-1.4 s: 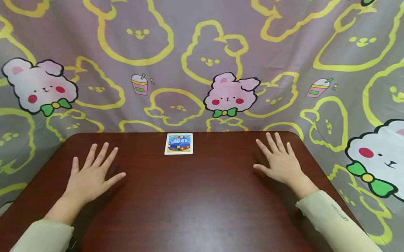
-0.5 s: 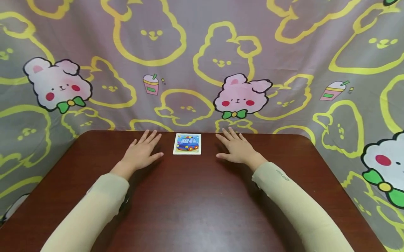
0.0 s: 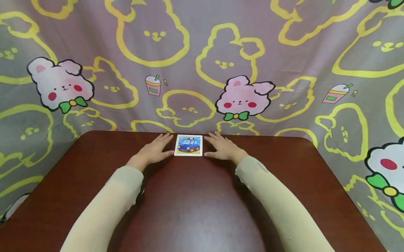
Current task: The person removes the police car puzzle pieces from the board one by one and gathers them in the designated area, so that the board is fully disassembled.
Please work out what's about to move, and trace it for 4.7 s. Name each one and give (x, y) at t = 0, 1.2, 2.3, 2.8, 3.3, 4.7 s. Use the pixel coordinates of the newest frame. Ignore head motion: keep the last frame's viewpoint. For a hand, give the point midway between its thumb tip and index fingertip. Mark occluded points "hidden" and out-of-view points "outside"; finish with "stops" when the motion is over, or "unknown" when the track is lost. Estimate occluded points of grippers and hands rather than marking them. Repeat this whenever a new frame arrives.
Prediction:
police car puzzle board: (189, 145) (191, 147) (196, 161) (201, 170) (208, 181) (208, 195)
left hand: (172, 143) (180, 149) (185, 163) (189, 172) (194, 183) (194, 193)
right hand: (204, 145) (200, 151) (206, 163) (211, 172) (217, 182) (206, 185)

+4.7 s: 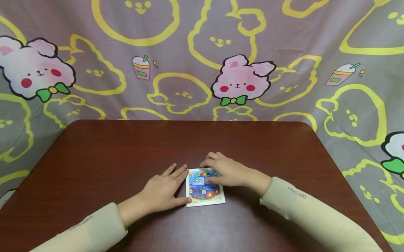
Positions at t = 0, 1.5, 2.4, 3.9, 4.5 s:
blue corner puzzle piece with yellow patch: (194, 176) (194, 176) (193, 176) (207, 172) (228, 171)
right hand: (202, 176) (195, 180) (193, 175) (207, 169) (228, 168)

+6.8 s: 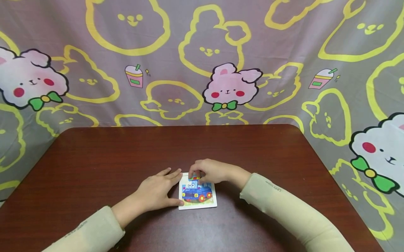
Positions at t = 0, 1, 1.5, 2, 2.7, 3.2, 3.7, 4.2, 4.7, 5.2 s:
puzzle piece with red and yellow siren: (196, 178) (196, 177) (195, 177) (195, 177) (195, 177) (194, 177) (195, 177) (202, 176) (214, 170) (230, 167)
right hand: (193, 182) (192, 184) (192, 183) (192, 181) (193, 177) (194, 175) (194, 174) (201, 172) (212, 167) (229, 163)

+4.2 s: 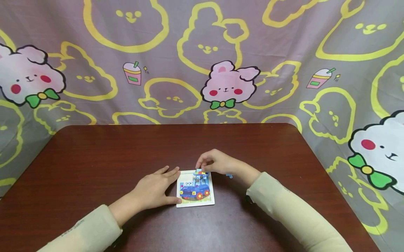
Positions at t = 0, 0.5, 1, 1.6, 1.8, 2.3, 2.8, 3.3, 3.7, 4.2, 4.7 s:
puzzle piece with red and yellow siren: (200, 174) (212, 168) (228, 165) (244, 166) stops
right hand: (199, 170) (210, 165) (227, 161) (242, 163) (244, 164) (244, 165) (235, 164) (207, 174) (201, 181) stops

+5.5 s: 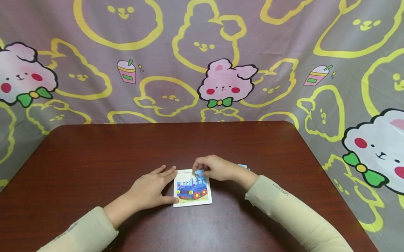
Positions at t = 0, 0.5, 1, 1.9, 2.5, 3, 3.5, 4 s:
light blue corner puzzle piece: (199, 175) (202, 172) (213, 167) (236, 164) (250, 165) (257, 169) stops
right hand: (196, 174) (200, 171) (210, 165) (235, 161) (248, 162) (256, 166) (257, 165) (249, 162)

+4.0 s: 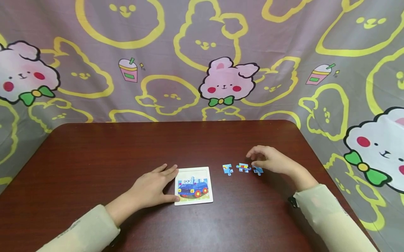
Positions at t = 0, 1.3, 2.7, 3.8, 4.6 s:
right hand: (250, 161) (188, 182) (188, 185) (184, 182) (189, 183)

